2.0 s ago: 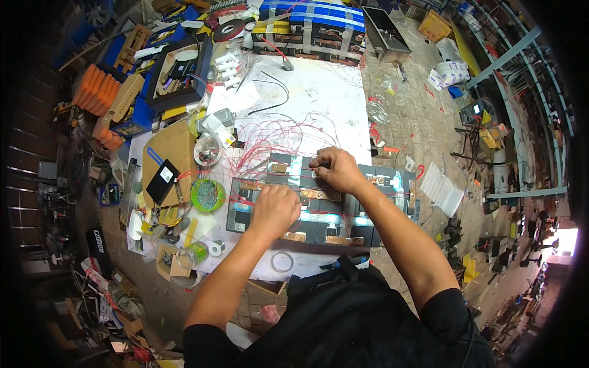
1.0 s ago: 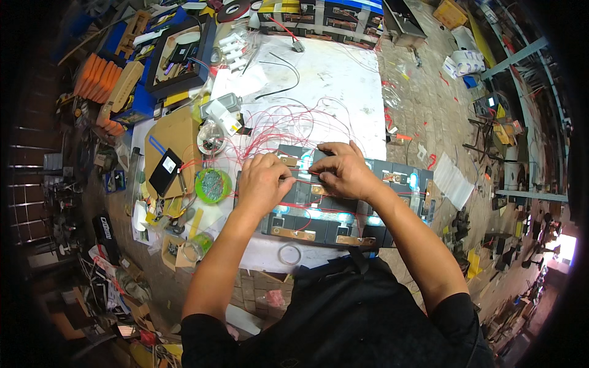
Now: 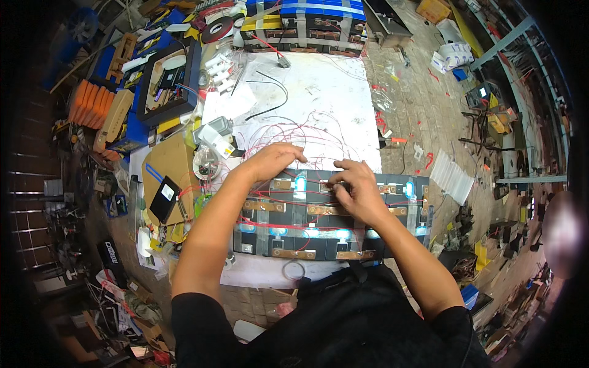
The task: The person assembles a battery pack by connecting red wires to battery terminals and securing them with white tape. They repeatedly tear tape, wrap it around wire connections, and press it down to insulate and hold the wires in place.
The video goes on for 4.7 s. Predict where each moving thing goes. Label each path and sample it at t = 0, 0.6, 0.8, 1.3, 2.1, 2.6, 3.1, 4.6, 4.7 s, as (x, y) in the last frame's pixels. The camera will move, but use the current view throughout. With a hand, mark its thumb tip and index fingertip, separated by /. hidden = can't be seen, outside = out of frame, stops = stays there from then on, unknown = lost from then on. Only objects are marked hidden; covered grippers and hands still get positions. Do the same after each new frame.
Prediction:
bundle of thin red wires: (287, 147) (303, 154) (297, 153) (275, 155) stops
left hand: (292, 158)/(301, 161) (297, 160)/(293, 163) (265, 160)/(258, 164) (197, 148)/(193, 147) (269, 196)/(270, 172) (264, 182)/(260, 181) (265, 195)/(261, 195) stops
right hand: (338, 189)/(333, 184) (393, 184)/(387, 177) (413, 187)/(406, 181) (384, 195)/(379, 190) (315, 196)/(313, 184) (314, 194)/(311, 186) stops

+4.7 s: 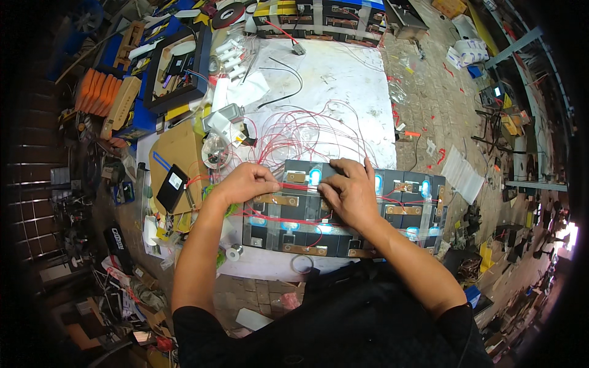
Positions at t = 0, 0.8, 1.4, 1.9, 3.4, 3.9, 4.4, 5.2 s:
left hand: (276, 189)/(274, 188) (279, 188)/(275, 189) (286, 187)/(280, 187) (289, 187)/(284, 188) (281, 186)/(279, 185) (275, 187)/(274, 189) (274, 185)/(273, 186) (305, 192)/(300, 189)
right hand: (325, 190)/(326, 183) (324, 189)/(326, 184) (328, 189)/(329, 182) (332, 188)/(333, 180) (318, 227)/(318, 192) (318, 225)/(317, 191) (311, 224)/(316, 189) (310, 222)/(315, 189)

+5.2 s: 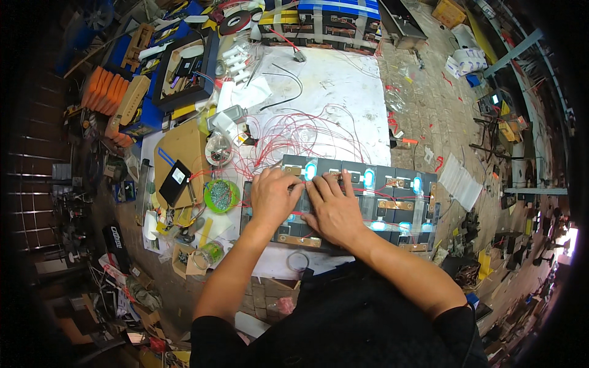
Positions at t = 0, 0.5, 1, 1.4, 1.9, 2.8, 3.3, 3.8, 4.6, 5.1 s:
roll of white tape: (297, 261) (297, 261) (297, 261) (297, 261) (298, 260) (370, 288) (376, 283) (380, 287) (374, 284) (367, 294)
bundle of thin red wires: (287, 144) (288, 143) (300, 145) stops
left hand: (302, 186)/(297, 183) (299, 178)/(289, 181) (293, 175)/(280, 177) (294, 176)/(281, 183) (304, 263)/(296, 260) (356, 300)/(357, 292) (366, 288)/(353, 275) (364, 294)/(360, 284) (328, 291)/(338, 291) (326, 296)/(331, 294)
right hand: (306, 216)/(312, 184) (306, 214)/(311, 183) (363, 269)/(360, 261) (362, 271)/(360, 266) (370, 270)/(368, 263) (377, 289)/(369, 274) (379, 294)/(376, 281) (383, 298)/(380, 284) (388, 288)/(383, 281) (368, 300)/(372, 296)

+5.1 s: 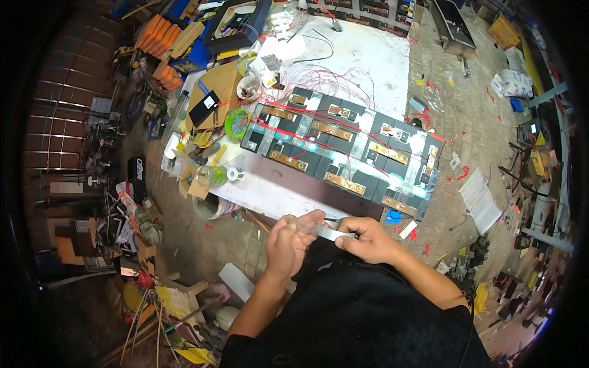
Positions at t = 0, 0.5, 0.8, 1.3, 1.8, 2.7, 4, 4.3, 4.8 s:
roll of white tape: (337, 235) (339, 234) (338, 233) (312, 222) (291, 208) (286, 203) (309, 207) stops
blue and black utility knife: hidden hidden hidden (345, 223) (337, 226) (304, 216) hidden (350, 219) (350, 219)
short strip of white tape: hidden hidden hidden hidden hidden (267, 208) (305, 186) (308, 172) (323, 133)
left hand: (296, 224)/(301, 223) (300, 227)/(307, 228) (299, 223)/(305, 226) (279, 215)/(284, 215) (263, 209)/(270, 205) (258, 213)/(264, 205) (292, 182)/(299, 188) (300, 176)/(305, 184) (304, 118)/(289, 105)
right hand: (336, 244)/(342, 242) (342, 239)/(346, 241) (343, 238)/(346, 240) (350, 228)/(353, 215) (342, 239)/(345, 224) (306, 229)/(315, 214) (313, 198)/(305, 181) (322, 177)/(320, 168) (330, 142)/(332, 140)

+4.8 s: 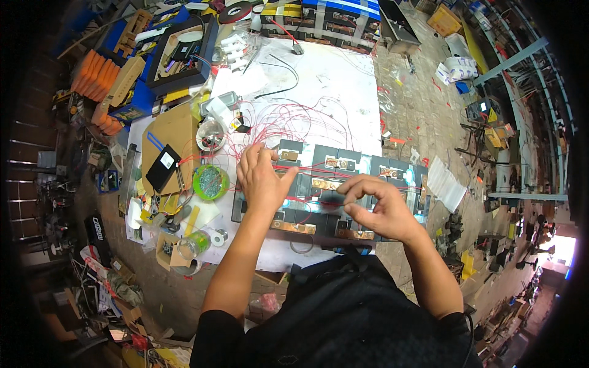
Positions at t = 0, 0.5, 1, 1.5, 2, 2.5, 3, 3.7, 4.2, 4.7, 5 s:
short strip of white tape: (339, 201) (306, 176) (304, 178) (303, 178) (302, 178) (302, 178) (301, 178) (302, 175) stops
left hand: (292, 171)/(274, 159) (296, 170)/(275, 155) (297, 171)/(272, 158) (294, 171)/(266, 154) (293, 173)/(266, 153) (295, 171)/(266, 152) (294, 172)/(267, 151) (295, 172)/(266, 151) (292, 169)/(268, 151) (303, 187)/(307, 163) (307, 191)/(303, 163)
right hand: (349, 210)/(350, 206) (318, 183)/(320, 179) (319, 192)/(320, 187) (316, 185)/(316, 180) (312, 175)/(312, 169) (315, 186)/(314, 180) (310, 175)/(312, 173) (309, 174)/(318, 168) (309, 167)/(322, 162) (355, 184)/(356, 184) (379, 221)/(377, 220)

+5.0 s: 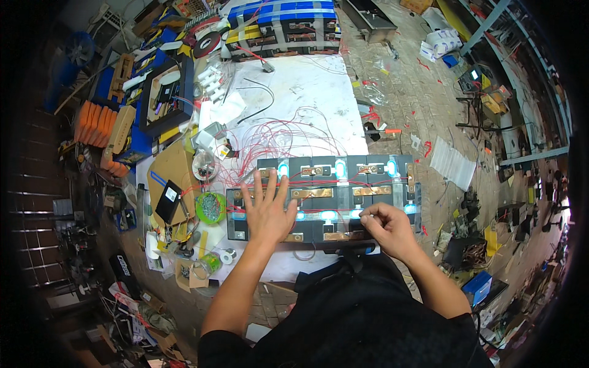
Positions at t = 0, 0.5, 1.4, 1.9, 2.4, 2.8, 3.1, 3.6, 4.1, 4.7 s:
bundle of thin red wires: (270, 145) (270, 145) (270, 145) (270, 145) (270, 145) (270, 145) (270, 145) (270, 145) (259, 154) (258, 164)
left hand: (293, 202)/(284, 177) (279, 197)/(278, 177) (276, 203)/(266, 180) (278, 247)/(264, 227) (283, 265)/(266, 250) (288, 270)/(271, 257) (297, 273)/(278, 263) (269, 258)/(262, 255) (231, 196)/(243, 202) (221, 191)/(223, 193)
right hand: (364, 219)/(363, 218) (375, 234)/(374, 227) (354, 201)/(368, 174) (389, 202)/(395, 181) (391, 200)/(391, 179) (387, 212)/(391, 179) (391, 211)/(398, 169) (407, 225)/(406, 215) (384, 254)/(381, 248) (360, 265)/(357, 259)

